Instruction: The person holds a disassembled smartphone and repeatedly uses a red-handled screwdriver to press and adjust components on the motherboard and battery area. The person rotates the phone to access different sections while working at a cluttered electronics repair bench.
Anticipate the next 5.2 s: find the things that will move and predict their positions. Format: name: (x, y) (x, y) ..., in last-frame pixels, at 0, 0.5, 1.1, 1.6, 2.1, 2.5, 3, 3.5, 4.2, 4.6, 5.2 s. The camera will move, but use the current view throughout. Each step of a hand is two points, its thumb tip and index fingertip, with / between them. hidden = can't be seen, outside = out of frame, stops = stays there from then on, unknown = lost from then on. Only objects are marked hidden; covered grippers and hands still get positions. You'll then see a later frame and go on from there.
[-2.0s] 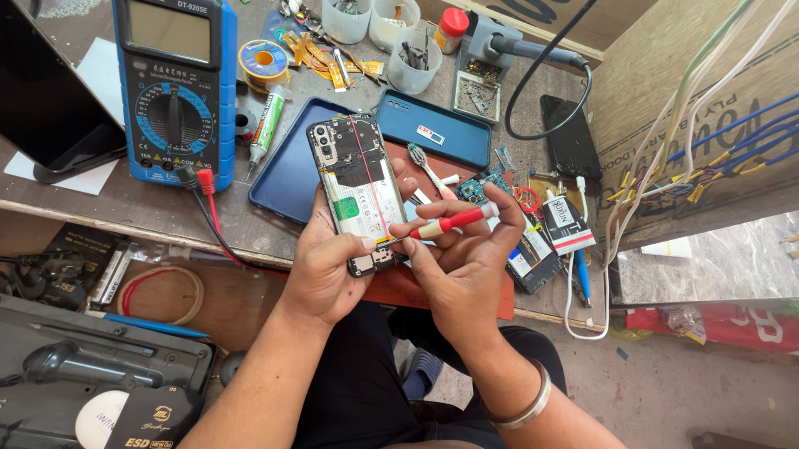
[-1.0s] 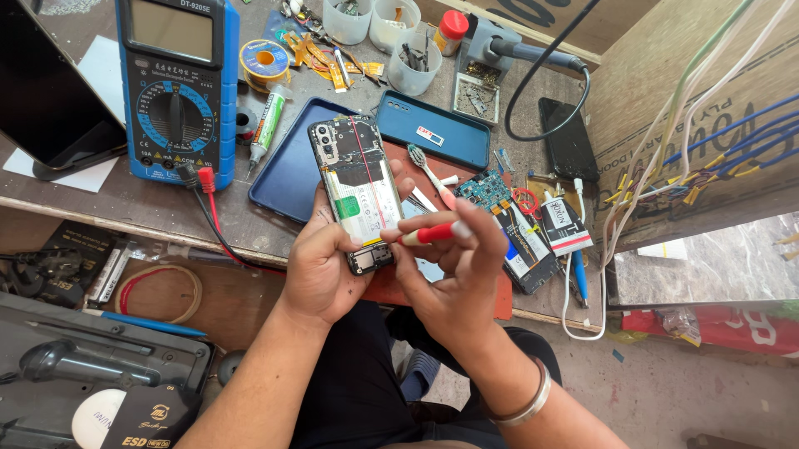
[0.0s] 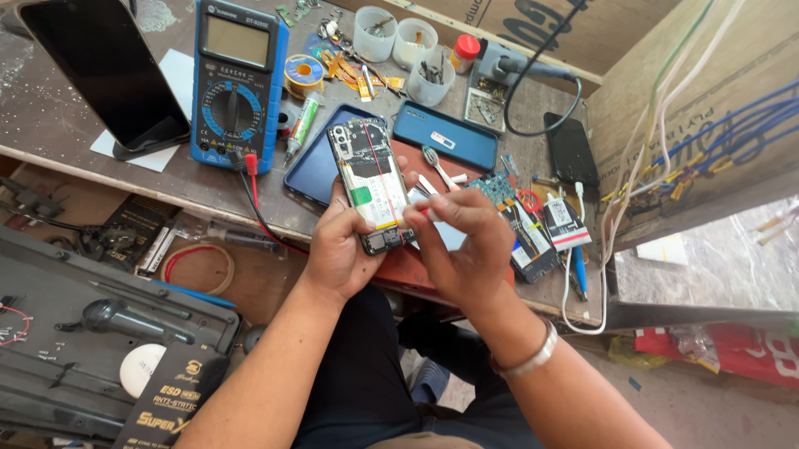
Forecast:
red-handled screwdriver: (426, 212) (426, 203) (414, 214) (409, 217) (419, 216) (420, 213) (422, 218) (426, 217) (418, 222) (422, 220) (410, 219)
right hand: (410, 211)/(439, 200) (417, 218)/(439, 194) (407, 232)/(428, 194) (411, 222)/(431, 206) (403, 238)/(444, 212) (398, 226)/(445, 199) (401, 238)/(453, 210) (402, 230)/(462, 203) (400, 231)/(447, 207) (403, 222)/(451, 210) (397, 237)/(439, 217)

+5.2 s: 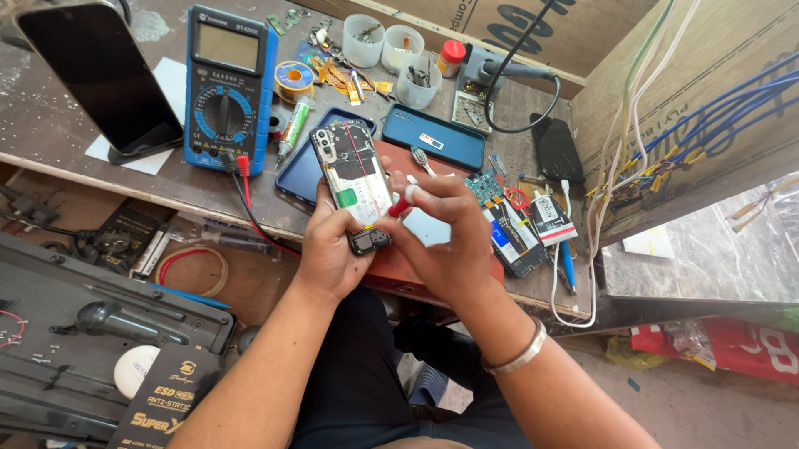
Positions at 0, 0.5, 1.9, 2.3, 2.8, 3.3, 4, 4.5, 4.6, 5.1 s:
red-handled screwdriver: (397, 208) (400, 212) (412, 208) (410, 204) (490, 189) (445, 219) (441, 209) (403, 228) (396, 230) (385, 236)
left hand: (359, 220)/(358, 152) (357, 222)/(358, 153) (358, 222)/(359, 153) (359, 224)/(358, 153) (362, 222)/(365, 143) (362, 224)/(359, 146) (358, 215)/(362, 146) (351, 200)/(357, 147) (344, 195)/(357, 147) (341, 199)/(349, 149)
right hand: (385, 228)/(424, 205) (384, 223)/(424, 207) (401, 206)/(433, 201) (396, 213)/(436, 195) (481, 196)/(531, 138) (432, 236)/(433, 195) (417, 227)/(452, 196) (379, 239)/(417, 218) (375, 242)/(411, 222) (364, 241)/(404, 227)

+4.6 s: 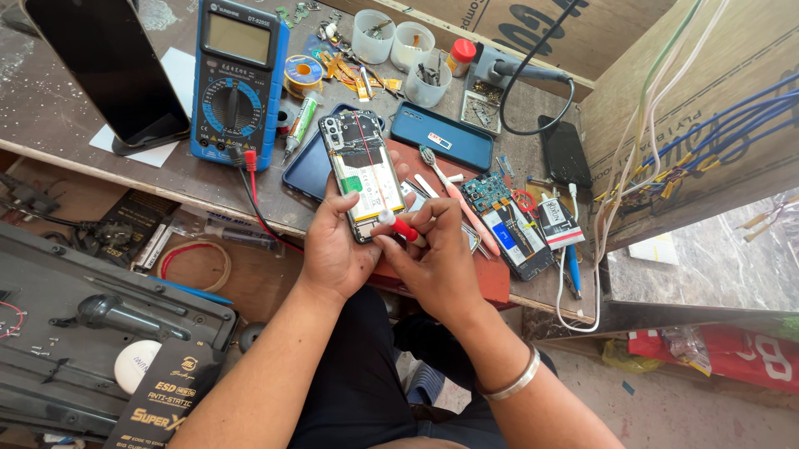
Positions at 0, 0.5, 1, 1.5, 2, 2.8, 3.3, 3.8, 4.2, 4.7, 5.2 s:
red-handled screwdriver: (406, 231) (394, 236) (388, 239) (426, 191) (412, 199) (407, 206) (414, 204) (416, 203) (417, 203) (408, 206) (371, 228)
left hand: (355, 193)/(369, 145) (352, 197)/(361, 147) (352, 199)/(361, 149) (353, 206)/(363, 148) (357, 206)/(365, 148) (352, 229)/(360, 149) (359, 238)/(366, 149) (351, 238)/(373, 151) (349, 236)/(370, 147) (350, 215)/(371, 147) (357, 212)/(362, 151)
right hand: (384, 242)/(421, 223) (372, 240)/(413, 227) (378, 243)/(404, 227) (413, 208)/(473, 149) (394, 219)/(448, 160) (387, 225)/(434, 167) (394, 220)/(446, 163) (398, 218)/(454, 163) (396, 219)/(452, 165) (389, 226)/(439, 170) (380, 241)/(382, 216)

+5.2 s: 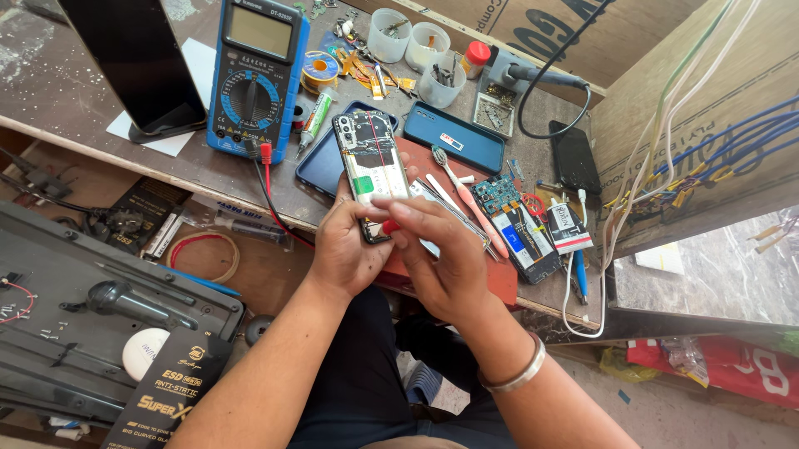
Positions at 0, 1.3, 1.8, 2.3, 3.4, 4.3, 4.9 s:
opened smartphone with exposed battery: (372, 177) (373, 178) (375, 178) (377, 179) (380, 192) (387, 197) (394, 206)
red-handled screwdriver: (390, 226) (404, 219) (402, 224) (405, 223) (480, 212) (483, 214) (484, 192)
left hand: (373, 209)/(379, 149) (372, 208)/(378, 147) (372, 208)/(380, 148) (373, 207)/(383, 147) (345, 180)/(391, 147) (346, 172)/(395, 149) (365, 179)/(405, 158)
right hand: (397, 239)/(402, 213) (401, 232)/(422, 203) (400, 241)/(420, 214) (394, 244)/(423, 209) (464, 228)/(466, 187) (458, 230)/(487, 188) (452, 204)/(489, 170)

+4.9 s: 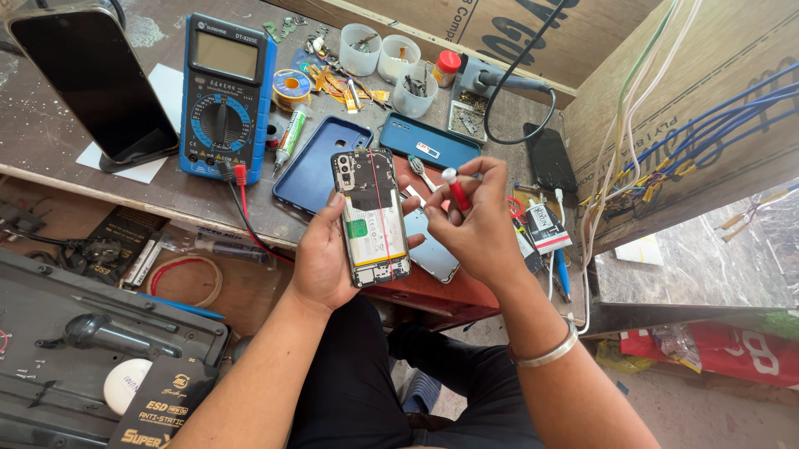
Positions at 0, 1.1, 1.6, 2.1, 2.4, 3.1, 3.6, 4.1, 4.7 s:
red-handled screwdriver: (459, 197) (441, 159) (442, 156) (443, 137) (460, 111) (448, 117) stops
right hand: (429, 211)/(463, 176) (404, 157)/(440, 136) (405, 150)/(439, 134) (439, 151)/(432, 92) (444, 117)/(500, 65) (431, 123)/(484, 72) (432, 124)/(485, 75) (433, 128)/(486, 76) (430, 129)/(480, 78)

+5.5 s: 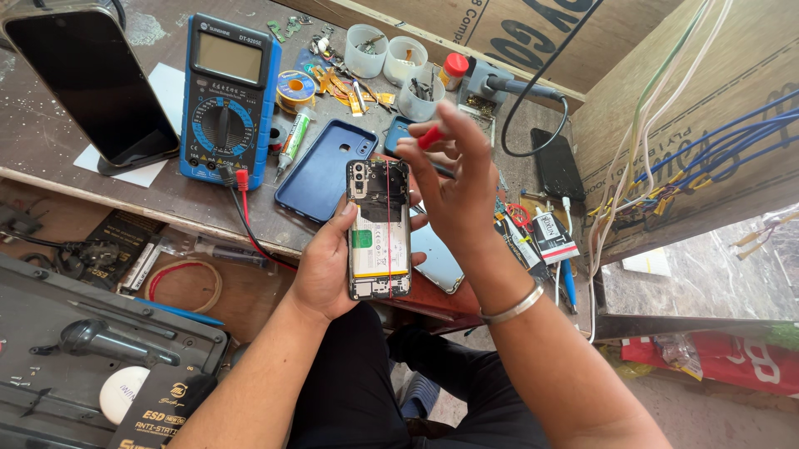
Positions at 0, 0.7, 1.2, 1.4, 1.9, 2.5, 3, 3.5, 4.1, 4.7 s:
opened smartphone with exposed battery: (378, 229) (376, 230) (378, 229) (378, 229) (378, 228) (376, 228) (373, 224) (370, 223) (367, 220) (363, 218)
red-handled screwdriver: (424, 140) (422, 132) (424, 129) (425, 127) (432, 127) (461, 149) (450, 235) (456, 222) (424, 270) (419, 281)
left hand: (351, 203)/(384, 170) (351, 202)/(386, 175) (351, 200)/(386, 173) (351, 202)/(385, 173) (351, 202)/(384, 168) (350, 199)/(389, 172) (346, 197)/(392, 177) (342, 196)/(388, 176) (336, 194)/(383, 176) (330, 194)/(374, 173)
right hand: (402, 146)/(446, 100) (427, 134)/(441, 101) (422, 131)/(437, 96) (410, 142)/(444, 98) (416, 140)/(449, 103) (469, 136)/(475, 106) (432, 253)/(437, 207) (433, 237)/(459, 196) (393, 276)/(425, 262) (385, 284)/(425, 269)

